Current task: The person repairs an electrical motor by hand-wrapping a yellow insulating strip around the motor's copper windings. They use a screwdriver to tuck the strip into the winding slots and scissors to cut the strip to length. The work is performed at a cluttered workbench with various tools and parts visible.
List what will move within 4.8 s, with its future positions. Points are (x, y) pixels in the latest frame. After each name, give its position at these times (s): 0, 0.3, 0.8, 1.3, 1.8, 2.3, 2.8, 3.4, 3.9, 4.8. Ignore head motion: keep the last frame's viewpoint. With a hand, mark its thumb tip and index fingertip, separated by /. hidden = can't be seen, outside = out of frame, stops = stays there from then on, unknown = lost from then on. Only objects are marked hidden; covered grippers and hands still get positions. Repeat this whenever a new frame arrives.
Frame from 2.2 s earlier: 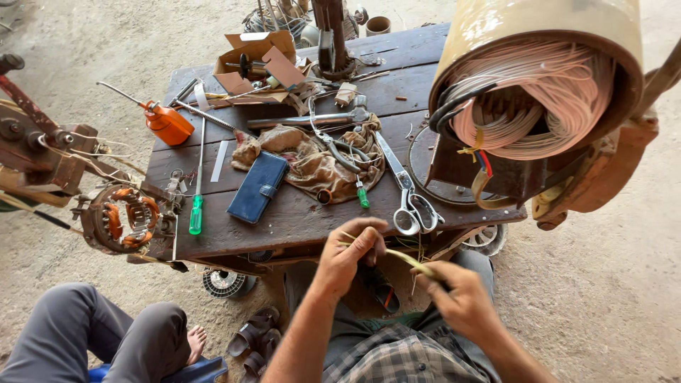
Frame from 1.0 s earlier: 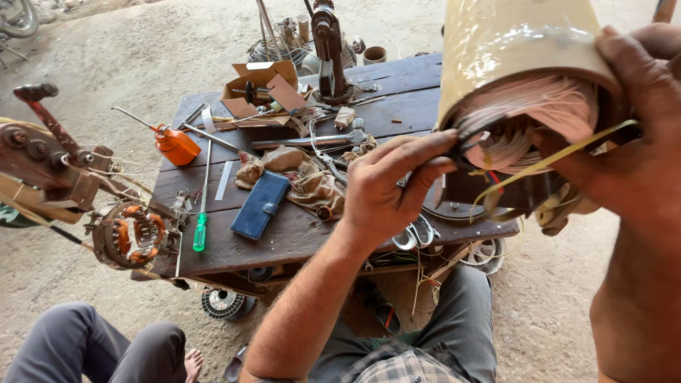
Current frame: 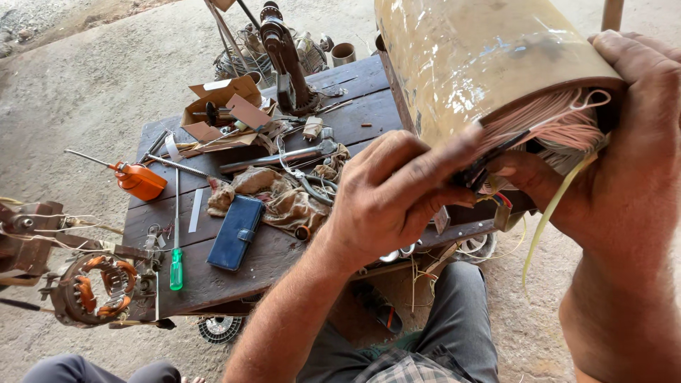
yellow insulating strip: (551, 207) (561, 242) (545, 206) (542, 179) (530, 219) (544, 216) (570, 231) (556, 243) (596, 261) (537, 252)
beige cylindrical motor with pink windings: (495, 74) (496, 85) (496, 69) (498, 77) (506, 72) (515, 59) (518, 43) (532, 46) (542, 61) (547, 64)
left hand: (470, 206)/(470, 141) (455, 203)/(476, 149) (473, 201)/(481, 147) (473, 191)/(479, 145) (485, 192)/(497, 152) (479, 199)/(523, 134) (489, 180)/(536, 116) (495, 179)/(545, 123) (493, 174)/(546, 114) (515, 162)/(559, 108)
right hand: (497, 168)/(610, 66) (503, 165)/(605, 72) (505, 157)/(600, 76) (518, 127)/(618, 78) (516, 146)/(567, 141) (501, 175)/(561, 146) (531, 146)/(602, 114) (543, 143)/(590, 114) (569, 143)/(607, 129) (554, 145)/(592, 129)

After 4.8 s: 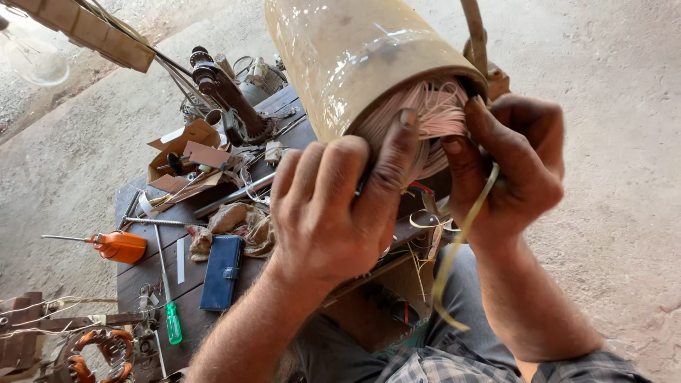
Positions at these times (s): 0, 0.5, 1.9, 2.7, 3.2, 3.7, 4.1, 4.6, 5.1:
yellow insulating strip: (460, 234) (451, 234) (382, 323) (344, 294) (465, 377) (497, 340) (406, 337) (352, 362) (381, 349)
green-handled hooked screwdriver tool: hidden hidden (322, 238) (404, 271) (450, 272) (464, 239) (410, 260) (323, 265) (321, 213)
beige cylindrical motor with pink windings: (375, 77) (379, 80) (308, 185) (308, 185) (308, 185) (385, 102) (351, 112) stops
left hand: (400, 162)/(409, 108) (372, 169)/(403, 109) (330, 243)/(323, 240) (412, 331)/(397, 332) (363, 264)/(326, 239) (399, 153)/(303, 109) (319, 201)/(268, 175) (303, 237)/(316, 243) (316, 209)/(328, 226)
right hand: (449, 130)/(474, 108) (450, 129)/(467, 115) (399, 321)/(384, 303) (373, 290)/(384, 271) (427, 293)/(434, 259) (444, 251)/(460, 225) (407, 272)/(416, 251) (335, 331)/(332, 276) (369, 295)/(371, 277)

